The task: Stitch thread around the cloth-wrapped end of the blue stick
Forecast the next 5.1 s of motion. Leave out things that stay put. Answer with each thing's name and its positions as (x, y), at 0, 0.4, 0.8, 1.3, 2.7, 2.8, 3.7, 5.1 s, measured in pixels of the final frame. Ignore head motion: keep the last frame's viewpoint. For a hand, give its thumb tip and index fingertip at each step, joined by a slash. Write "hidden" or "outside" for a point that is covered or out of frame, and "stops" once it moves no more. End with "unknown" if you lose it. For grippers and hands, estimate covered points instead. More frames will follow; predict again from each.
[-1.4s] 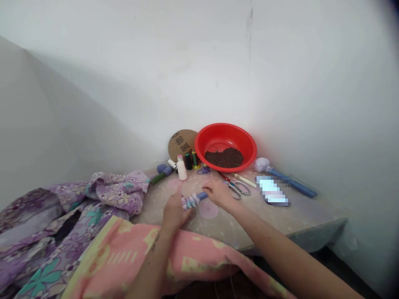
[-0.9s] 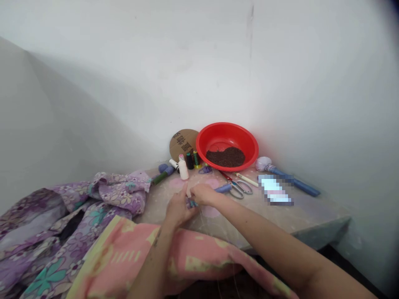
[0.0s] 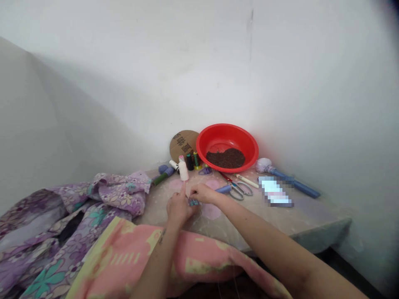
needle with white thread: (190, 193) (191, 193) (197, 168) (200, 177) (206, 176) (204, 186) (208, 171) (205, 205)
left hand: (196, 205)/(186, 186) (198, 203)/(190, 199) (199, 204)/(190, 201) (199, 205)/(190, 201) (199, 205)/(190, 202) (199, 205)/(190, 202) (199, 205)/(190, 201) (199, 203)/(195, 195)
right hand: (192, 197)/(191, 199) (192, 196)/(192, 198) (199, 163)/(199, 166) (201, 178)/(201, 181) (208, 185)/(205, 179) (205, 190)/(203, 188) (210, 170)/(211, 172) (207, 206)/(205, 208)

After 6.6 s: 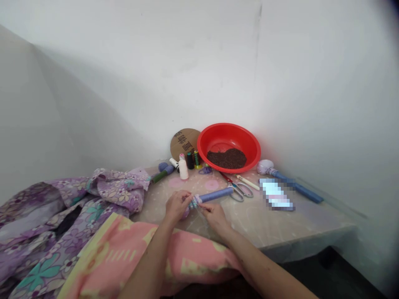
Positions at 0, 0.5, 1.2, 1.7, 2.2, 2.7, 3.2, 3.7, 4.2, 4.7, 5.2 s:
needle with white thread: (198, 205) (198, 204) (197, 205) (197, 205) (197, 204) (198, 206) (197, 205) (197, 202) (202, 196) (191, 192) (191, 193)
right hand: (202, 210)/(197, 204) (201, 209)/(198, 207) (199, 207)/(198, 208) (199, 207)/(198, 208) (200, 207)/(196, 208) (201, 208)/(198, 210) (199, 207)/(197, 210) (199, 202)/(198, 202) (203, 198)/(200, 196) (193, 197)/(192, 196) (193, 195)/(192, 197)

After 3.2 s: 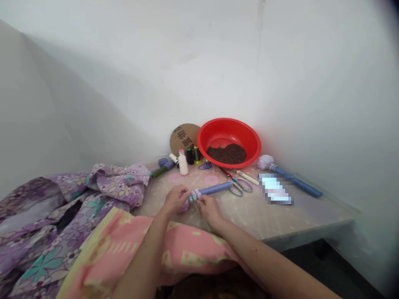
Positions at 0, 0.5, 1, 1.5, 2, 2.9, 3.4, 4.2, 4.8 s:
needle with white thread: (197, 199) (196, 196) (202, 191) (191, 187) (191, 188) (220, 143) (194, 194) (220, 153) (222, 143)
left hand: (189, 192)/(189, 195) (190, 192)/(189, 195) (190, 193)/(190, 196) (190, 193)/(189, 195) (190, 194)/(191, 196) (191, 193)/(191, 195) (190, 193)/(191, 195) (191, 197)/(192, 199) (194, 185)/(195, 189)
right hand: (199, 201)/(197, 205) (198, 197)/(197, 197) (203, 193)/(200, 191) (193, 192)/(192, 191) (193, 190)/(192, 192) (222, 138)/(219, 140) (198, 195)/(195, 194) (222, 149)/(221, 153) (225, 136)/(225, 142)

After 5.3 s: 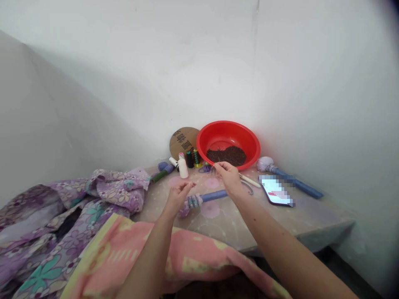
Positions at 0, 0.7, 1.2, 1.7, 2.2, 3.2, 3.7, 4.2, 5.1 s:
needle with white thread: (213, 167) (202, 191) (201, 199) (201, 203) (201, 204) (200, 205) (200, 202) stops
left hand: (192, 184)/(195, 186) (190, 188)/(189, 188) (192, 206)/(191, 194) (193, 204)/(190, 195) (194, 204)/(189, 195) (194, 204)/(190, 196) stops
right hand: (216, 164)/(215, 167) (204, 190)/(201, 193) (206, 202)/(201, 198) (204, 207)/(200, 202) (205, 208)/(199, 203) (203, 208)/(199, 206) (204, 207)/(200, 203) (204, 206)/(201, 203) unknown

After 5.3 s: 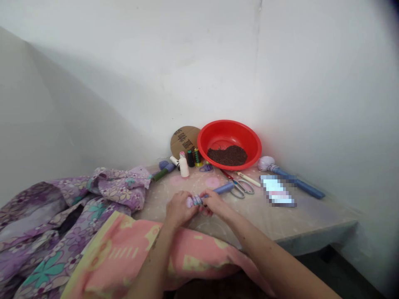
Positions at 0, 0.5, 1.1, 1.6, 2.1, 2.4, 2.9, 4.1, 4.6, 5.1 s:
needle with white thread: (200, 199) (196, 191) (203, 174) (214, 161) (201, 196) (222, 163) (208, 186) (210, 173) (212, 184) (207, 194)
right hand: (204, 201)/(200, 196) (198, 195)/(199, 194) (204, 171)/(203, 173) (217, 160)/(216, 162) (202, 196)/(202, 197) (224, 161)/(224, 163) (210, 186)/(207, 186) (212, 174)/(213, 176) (214, 183)/(216, 185) (208, 193)/(205, 196)

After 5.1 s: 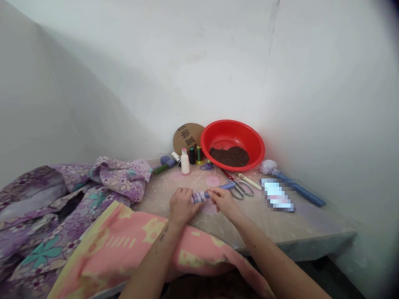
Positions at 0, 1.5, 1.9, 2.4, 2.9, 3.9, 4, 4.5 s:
needle with white thread: (208, 192) (203, 201) (202, 201) (202, 200) (202, 200) (201, 200) (201, 199) (200, 195)
left hand: (201, 203)/(193, 198) (200, 203)/(194, 197) (199, 202)/(194, 197) (199, 202)/(193, 197) (199, 201)/(192, 195) (198, 202)/(192, 192) (198, 202)/(192, 189) (197, 203)/(191, 192)
right hand: (209, 191)/(205, 194) (207, 206)/(203, 201) (205, 205)/(203, 205) (205, 204)/(202, 205) (206, 203)/(202, 204) (204, 201)/(203, 202) (203, 200)/(202, 201) (204, 201)/(199, 195)

